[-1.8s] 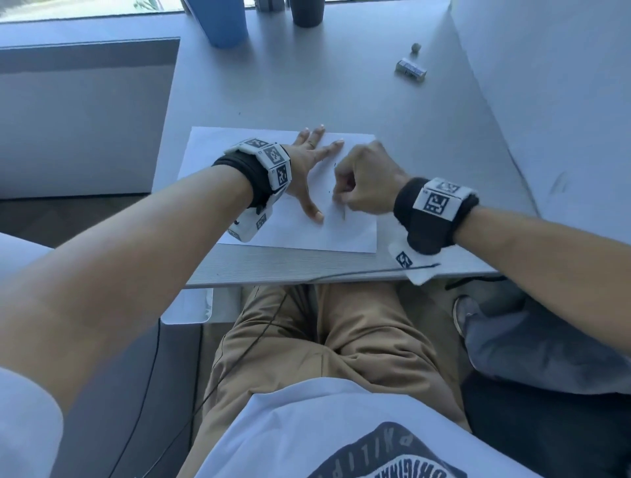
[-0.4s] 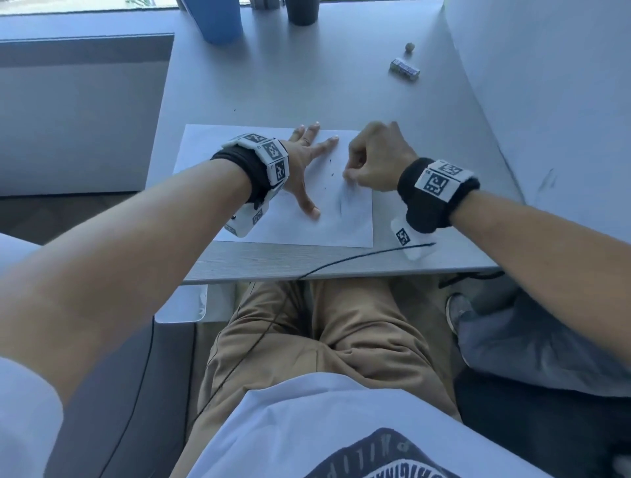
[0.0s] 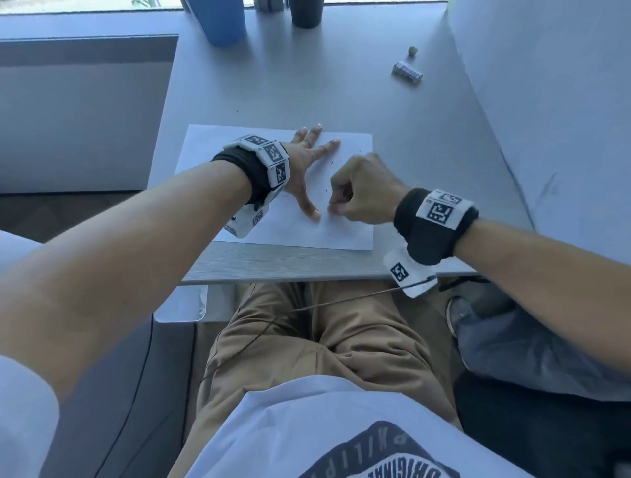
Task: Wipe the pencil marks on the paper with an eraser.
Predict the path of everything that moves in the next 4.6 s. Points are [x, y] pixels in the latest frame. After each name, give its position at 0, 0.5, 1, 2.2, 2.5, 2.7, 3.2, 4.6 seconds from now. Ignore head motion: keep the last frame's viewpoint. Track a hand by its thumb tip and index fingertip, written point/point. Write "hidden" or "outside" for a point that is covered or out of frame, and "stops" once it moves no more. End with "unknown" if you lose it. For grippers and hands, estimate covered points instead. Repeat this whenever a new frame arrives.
right hand: [343, 208]/[347, 212] [351, 188]/[353, 193] [362, 168]/[363, 171] [359, 181]/[361, 185] [358, 183]/[361, 185] [357, 184]/[362, 186] [346, 213]/[352, 215] [350, 219]/[354, 222]

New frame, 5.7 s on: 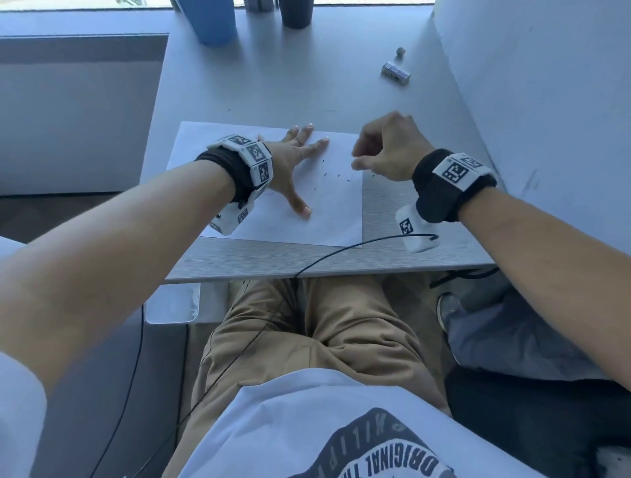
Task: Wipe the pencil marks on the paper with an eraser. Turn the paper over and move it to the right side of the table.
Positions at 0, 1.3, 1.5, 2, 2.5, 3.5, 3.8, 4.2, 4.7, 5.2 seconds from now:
left hand: [308, 219]/[324, 138] [335, 228]/[325, 143] [336, 229]/[330, 140] [335, 229]/[327, 139] [335, 229]/[327, 137] [337, 233]/[327, 138] [316, 234]/[321, 148] [316, 237]/[320, 148] [255, 143]/[251, 135] [182, 185]/[135, 170]
right hand: [357, 165]/[360, 160] [344, 143]/[343, 144] [348, 180]/[346, 180] [348, 174]/[344, 177] [346, 162]/[341, 162] [340, 150]/[339, 148] [340, 150]/[342, 150] [331, 166]/[330, 171] [356, 165]/[358, 162] [315, 168]/[320, 169]

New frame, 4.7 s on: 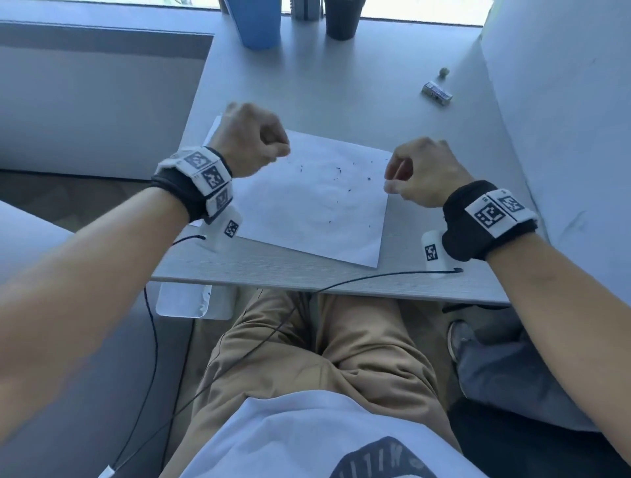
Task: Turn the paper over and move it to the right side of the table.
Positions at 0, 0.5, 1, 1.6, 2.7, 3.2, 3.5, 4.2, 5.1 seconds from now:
white sheet of paper: [294, 190] [280, 185] [269, 189] [271, 146] [261, 75] [258, 64] [250, 90] [345, 116] [499, 175]
dark eraser shavings: [340, 175] [340, 175] [340, 175] [325, 141] [297, 169] stops
left hand: [290, 151]/[286, 142] [212, 184]/[167, 165] [161, 166]/[162, 161] [169, 128]/[164, 135] [157, 109]/[145, 120] [143, 88]/[119, 119] [167, 109]/[174, 104] [269, 145]/[251, 117] [425, 235]/[437, 196]
right hand: [389, 184]/[391, 181] [346, 182]/[351, 184] [374, 171]/[378, 175] [371, 159]/[377, 160] [376, 110]/[374, 109] [384, 70]/[382, 72] [382, 76]/[385, 77] [394, 138]/[398, 140] [455, 226]/[460, 224]

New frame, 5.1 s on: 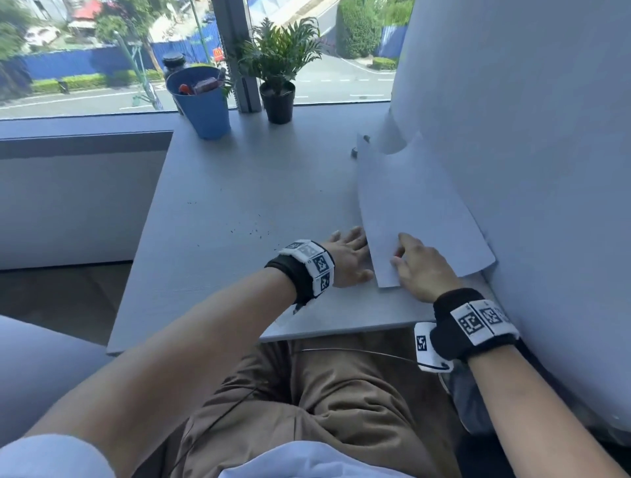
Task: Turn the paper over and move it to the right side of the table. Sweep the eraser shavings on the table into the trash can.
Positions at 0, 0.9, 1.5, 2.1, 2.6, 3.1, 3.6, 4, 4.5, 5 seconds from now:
white sheet of paper: [419, 212] [380, 224] [374, 218] [374, 214] [374, 216] [372, 219] [373, 219] [374, 217] [388, 220] [396, 219]
small round whitish eraser: hidden hidden [428, 264] [431, 267] [430, 270] [435, 263] [431, 262] [428, 262] [407, 256] [407, 256]
left hand: [373, 271]/[377, 237] [305, 247]/[290, 211] [419, 265]/[427, 236] [411, 258]/[410, 228] [403, 281]/[400, 244] [410, 300]/[411, 258] [325, 283]/[297, 237] [396, 291]/[394, 251] [364, 283]/[370, 241] [328, 218]/[308, 182]
right hand: [395, 259]/[399, 257] [385, 286]/[385, 259] [422, 270]/[425, 268] [423, 273]/[425, 270] [422, 276]/[425, 274] [426, 267]/[431, 261] [429, 266]/[430, 257] [426, 268]/[428, 258] [401, 273]/[419, 242] [419, 282]/[434, 249]

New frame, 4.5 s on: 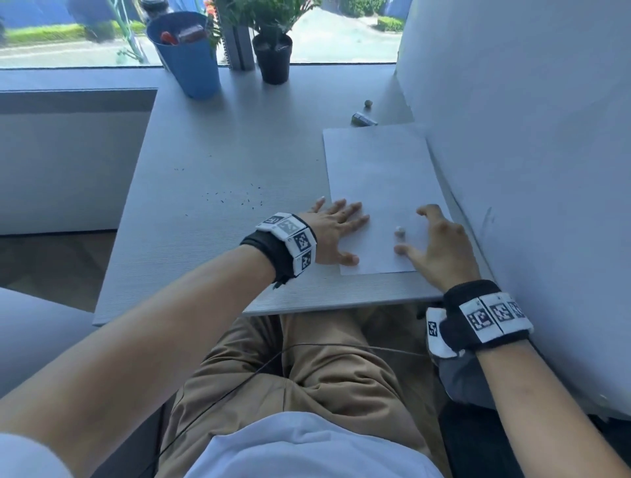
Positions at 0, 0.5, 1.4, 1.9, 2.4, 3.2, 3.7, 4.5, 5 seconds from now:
left hand: [359, 258]/[367, 213] [324, 188]/[303, 149] [349, 182]/[332, 145] [254, 208]/[221, 171] [284, 279]/[297, 235] [249, 258]/[262, 210] [246, 242]/[259, 197] [286, 243]/[292, 200] [206, 298]/[241, 246]
right hand: [397, 248]/[418, 216] [416, 257]/[434, 224] [418, 258]/[433, 226] [419, 257]/[434, 226] [419, 259]/[435, 228] [419, 258]/[431, 228] stops

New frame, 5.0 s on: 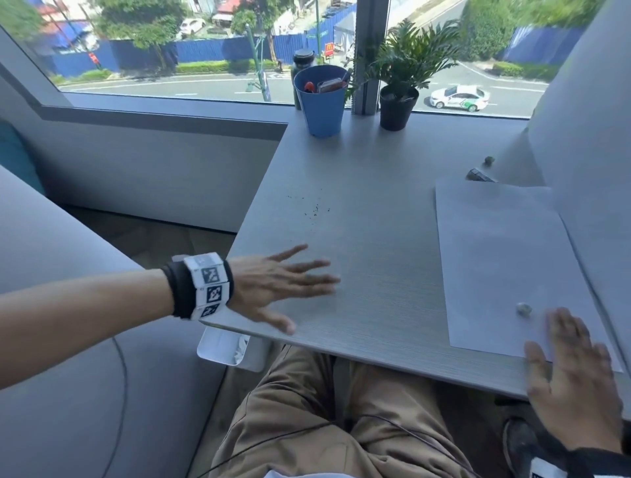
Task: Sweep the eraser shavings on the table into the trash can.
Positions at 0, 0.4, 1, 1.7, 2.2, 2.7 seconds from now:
left hand: [297, 327]/[337, 284] [302, 243]/[322, 205] [332, 236]/[317, 197] [339, 222]/[324, 183] [306, 227]/[298, 194] [285, 242]/[304, 208]

